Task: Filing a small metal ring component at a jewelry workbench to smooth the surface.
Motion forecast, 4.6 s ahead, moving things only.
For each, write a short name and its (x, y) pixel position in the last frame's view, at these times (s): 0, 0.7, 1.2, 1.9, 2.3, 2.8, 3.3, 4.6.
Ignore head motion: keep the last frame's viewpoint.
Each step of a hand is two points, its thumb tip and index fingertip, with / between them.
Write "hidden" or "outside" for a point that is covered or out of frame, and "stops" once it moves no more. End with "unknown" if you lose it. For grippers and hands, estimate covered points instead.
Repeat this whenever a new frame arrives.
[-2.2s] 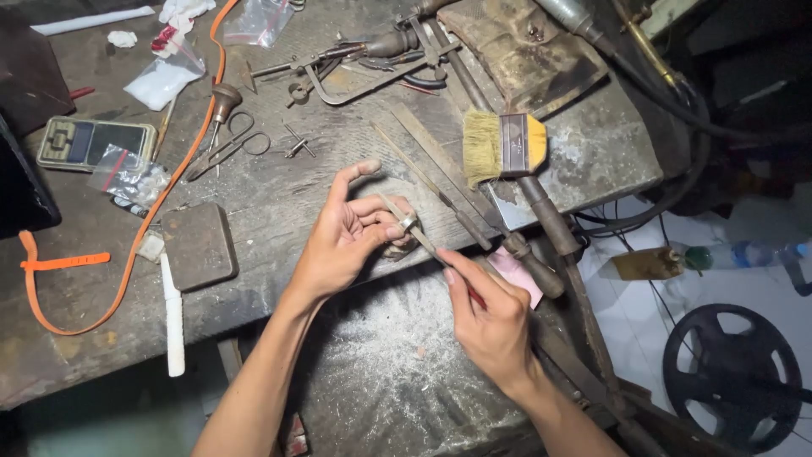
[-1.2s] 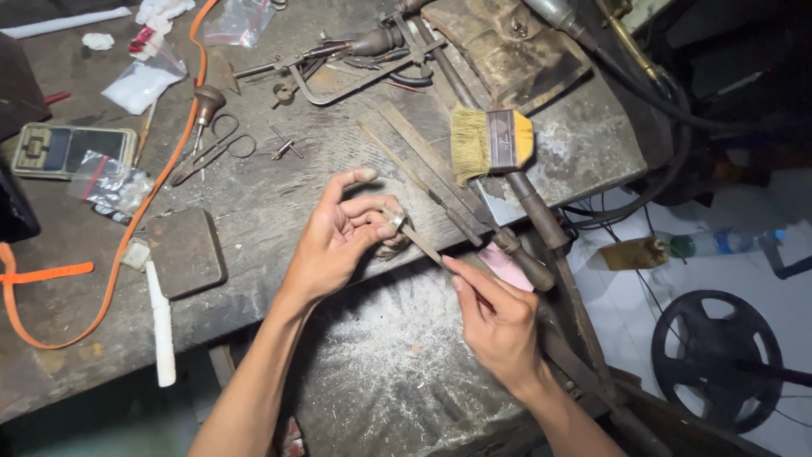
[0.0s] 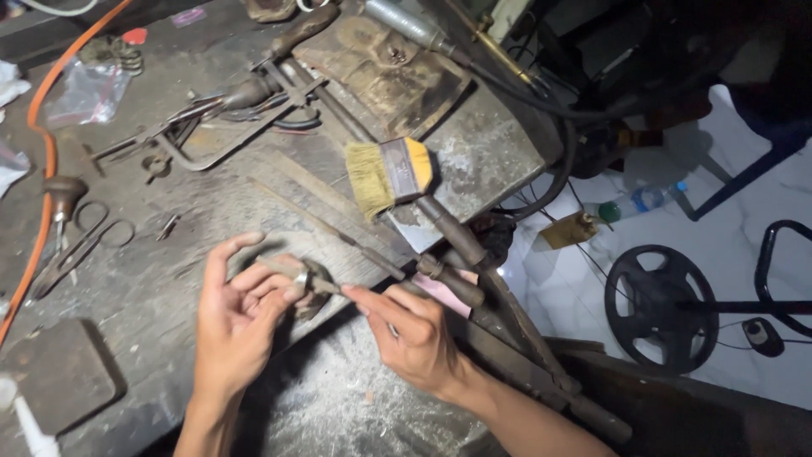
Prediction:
left hand: (296, 290)/(261, 242) (287, 289)/(290, 270) (296, 290)/(292, 271) (301, 282)/(304, 271) (300, 283)/(301, 269) (301, 287)/(310, 281) (299, 284)/(306, 275) (304, 286)/(259, 252)
right hand: (369, 304)/(351, 283) (368, 310)/(354, 291) (372, 308)/(358, 288) (374, 306)/(357, 286) (372, 308)/(358, 286) (374, 310)/(357, 291) (376, 313)/(356, 293) (349, 314)/(337, 287)

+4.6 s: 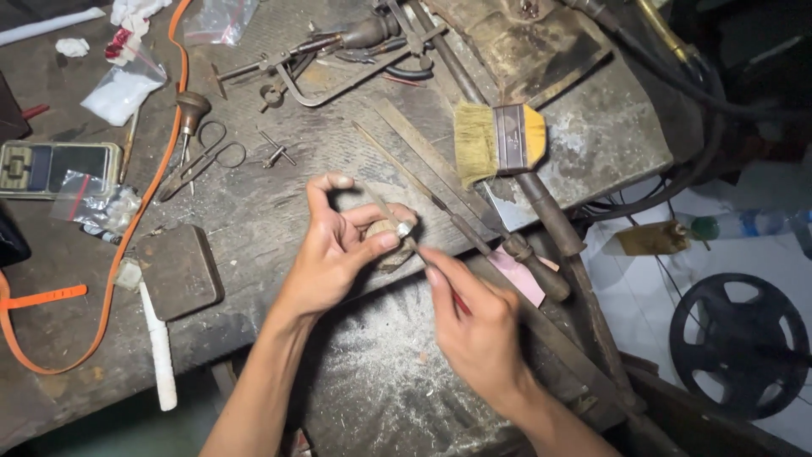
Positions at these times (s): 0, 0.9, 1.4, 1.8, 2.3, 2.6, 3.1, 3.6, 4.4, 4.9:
small metal file with red handle: (414, 246) (430, 268) (433, 269) (433, 268) (411, 239) (428, 264) (409, 238) (436, 273) (445, 282) (426, 257)
left hand: (393, 237)/(355, 196) (394, 233)/(345, 214) stops
right hand: (433, 275)/(425, 246) (451, 308)/(447, 278) (455, 305)/(447, 278) (455, 301)/(447, 277) (430, 268)/(422, 242) (448, 296)/(437, 272) (427, 269)/(418, 242) (461, 309)/(449, 283) (471, 313)/(459, 290) (442, 287)/(438, 260)

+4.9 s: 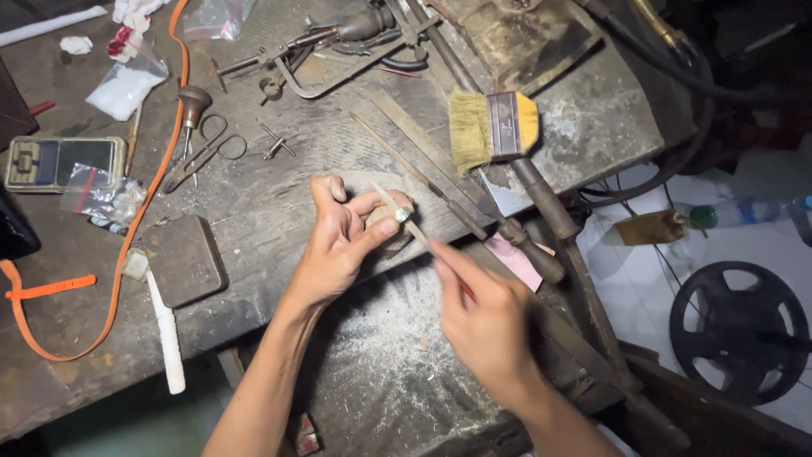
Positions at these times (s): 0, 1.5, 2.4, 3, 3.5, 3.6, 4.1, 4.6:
small metal file with red handle: (424, 241) (418, 239) (416, 237) (447, 272) (441, 261) (420, 236) (407, 220) (410, 231)
right hand: (439, 270)/(435, 243) (433, 269)/(422, 247) (438, 259)/(421, 242) (467, 303)/(460, 277) (460, 296)/(455, 268) (440, 255)/(423, 242) (424, 249)/(415, 226) (425, 267)/(418, 240)

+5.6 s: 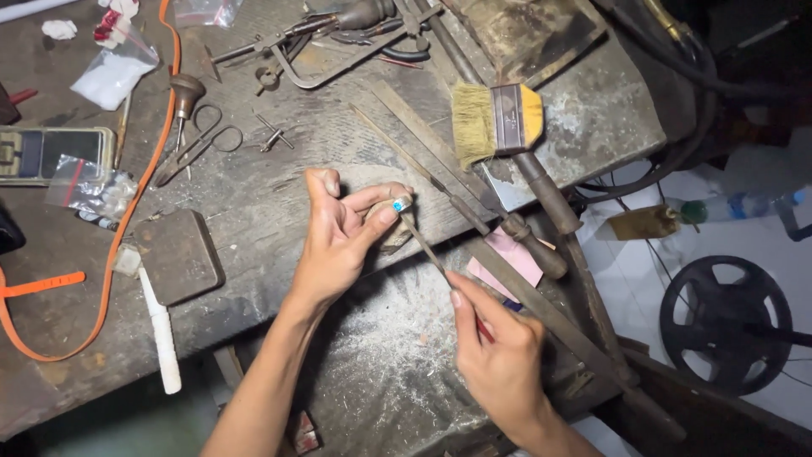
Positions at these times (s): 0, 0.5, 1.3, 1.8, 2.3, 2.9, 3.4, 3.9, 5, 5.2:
small metal file with red handle: (439, 265) (431, 243) (435, 249) (426, 236) (420, 226) (435, 248) (449, 262) (427, 231) (444, 259) (411, 212)
left hand: (392, 212)/(342, 198) (394, 215)/(343, 201) (394, 214)/(344, 200) (396, 213)/(345, 200) (398, 214)/(393, 181) (397, 214)/(351, 193) (398, 215)/(348, 198) (398, 214)/(348, 197) (400, 215)/(351, 201) (395, 211)/(349, 192)
right hand: (458, 297)/(454, 276) (444, 275)/(443, 249) (452, 279)/(448, 254) (444, 267)/(442, 239) (443, 256)/(434, 229) (462, 281)/(448, 256) (476, 294)/(463, 268) (447, 260)/(437, 235) (464, 296)/(458, 264) (433, 243)/(418, 224)

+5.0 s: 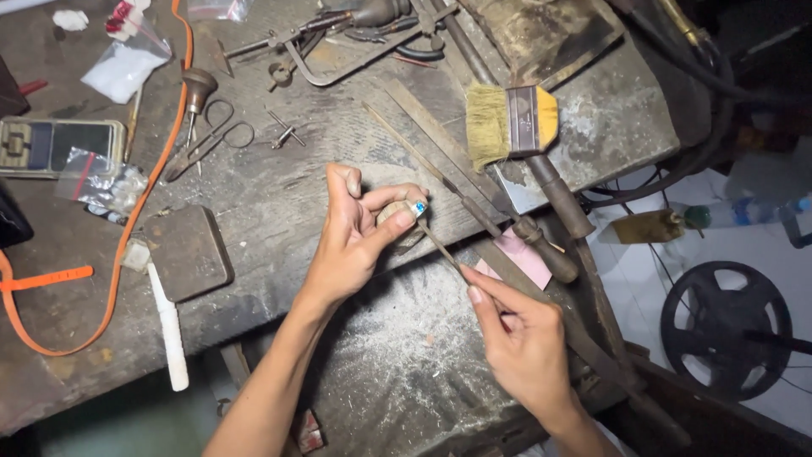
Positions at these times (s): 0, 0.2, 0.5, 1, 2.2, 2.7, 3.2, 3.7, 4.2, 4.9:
silver ring with blue stone: (419, 208) (419, 207) (420, 209) (421, 208) (422, 208) (421, 208) (418, 210) (391, 204) (395, 204) (415, 208)
small metal file with red handle: (453, 260) (422, 212) (435, 234) (424, 214) (430, 214) (437, 230) (453, 258) (464, 275) (468, 260) (469, 264)
left hand: (410, 216)/(361, 200) (406, 211)/(360, 191) (410, 215)/(361, 202) (410, 215)/(361, 202) (407, 209)/(362, 191) (410, 215)/(362, 201) (408, 217)/(369, 197) (399, 216)/(386, 201) (399, 218)/(397, 203) (413, 218)/(420, 204)
right hand: (473, 298)/(467, 266) (443, 244)/(428, 224) (454, 268)/(447, 239) (445, 243)/(434, 219) (455, 243)/(439, 225) (452, 255)/(448, 229) (479, 287)/(468, 265) (492, 308)/(478, 280) (492, 290)/(479, 266) (491, 294)/(483, 272)

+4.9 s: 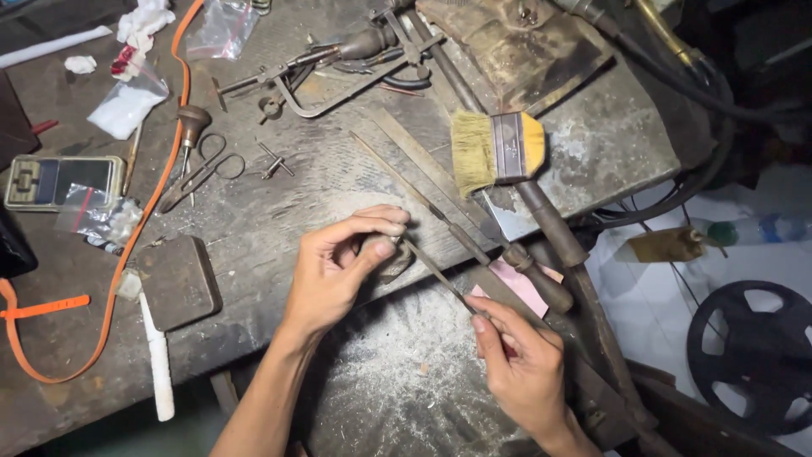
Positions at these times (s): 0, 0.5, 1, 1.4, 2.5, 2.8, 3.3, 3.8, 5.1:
small metal file with red handle: (454, 291) (414, 254) (421, 270) (429, 284) (408, 263) (405, 256) (420, 286) (414, 267) (414, 272)
left hand: (393, 246)/(400, 232) (389, 244)/(358, 204) (389, 243)/(357, 210) (389, 244)/(352, 217) (383, 246)/(343, 217) (384, 249)/(342, 219) stops
right hand: (476, 323)/(468, 300) (438, 281)/(428, 258) (441, 302)/(434, 276) (446, 311)/(438, 283) (425, 292)/(419, 264) (423, 288)/(413, 262) (447, 323)/(435, 295) (435, 298)/(421, 272) (443, 311)/(424, 280)

